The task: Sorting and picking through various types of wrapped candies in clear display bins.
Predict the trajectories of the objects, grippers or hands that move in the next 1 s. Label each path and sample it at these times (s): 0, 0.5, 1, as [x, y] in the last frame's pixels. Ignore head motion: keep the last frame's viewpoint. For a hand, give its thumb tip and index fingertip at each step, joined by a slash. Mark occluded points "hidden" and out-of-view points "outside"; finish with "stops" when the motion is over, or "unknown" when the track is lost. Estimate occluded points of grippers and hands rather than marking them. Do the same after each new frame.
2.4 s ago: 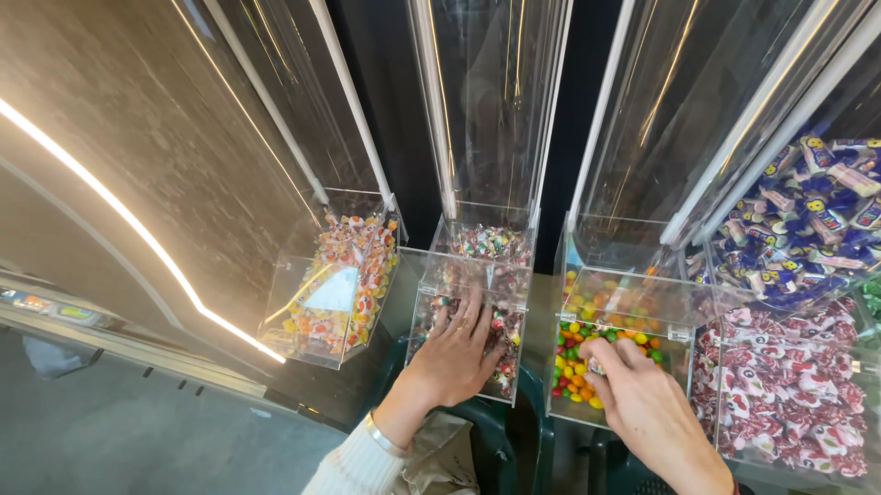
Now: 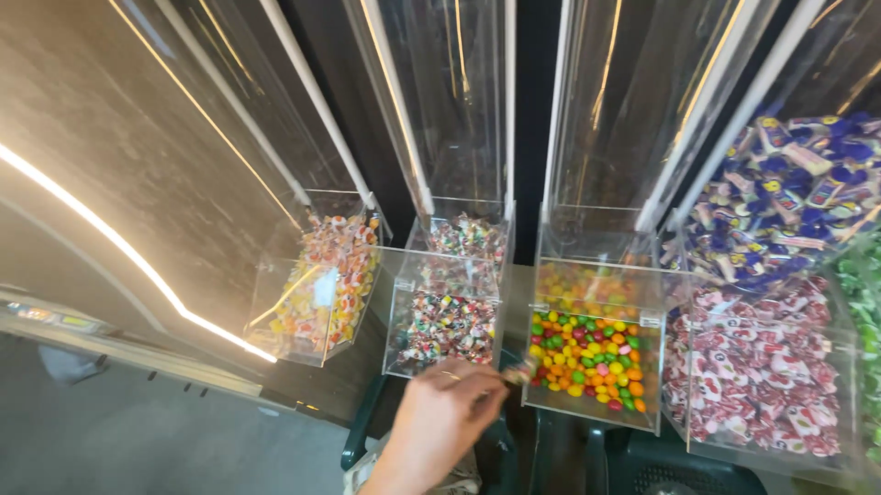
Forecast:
left hand: [497, 394]/[493, 387] [452, 333]/[448, 290] [443, 420]/[440, 400]

